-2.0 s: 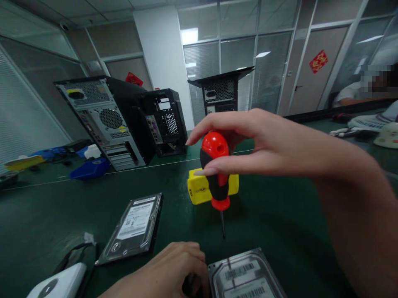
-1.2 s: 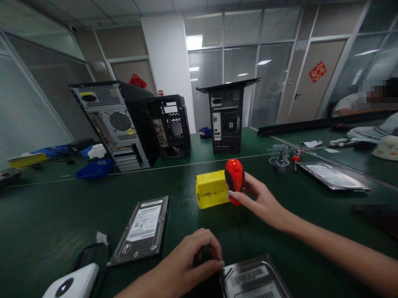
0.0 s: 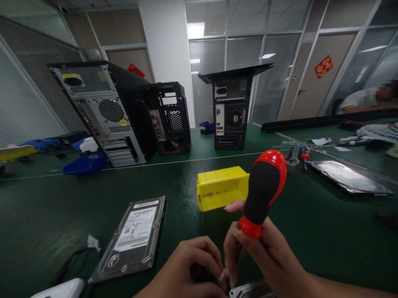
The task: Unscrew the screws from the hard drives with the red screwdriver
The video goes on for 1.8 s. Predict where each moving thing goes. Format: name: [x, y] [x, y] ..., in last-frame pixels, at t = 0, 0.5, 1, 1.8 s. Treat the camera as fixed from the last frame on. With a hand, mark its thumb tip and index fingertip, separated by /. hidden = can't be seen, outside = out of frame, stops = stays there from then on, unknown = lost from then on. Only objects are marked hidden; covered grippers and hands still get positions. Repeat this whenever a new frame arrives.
red and black screwdriver: [260, 201] [261, 205] [270, 201] [232, 215]
left hand: outside/[229, 293] outside/[230, 293] outside/[230, 293] [96, 225]/[96, 228]
right hand: [240, 232]/[229, 215] [237, 238]/[227, 218] [241, 238]/[232, 215] [240, 237]/[244, 242]

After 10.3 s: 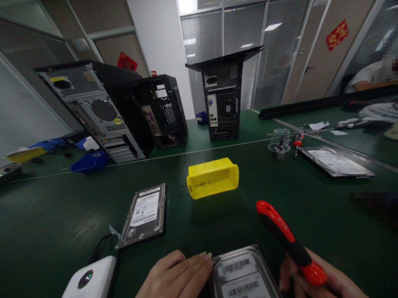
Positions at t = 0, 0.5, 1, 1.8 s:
red and black screwdriver: hidden hidden [305, 198] [225, 182]
left hand: [199, 291]/[214, 268] [206, 264]/[213, 261] [200, 269]/[211, 253] [199, 269]/[212, 242]

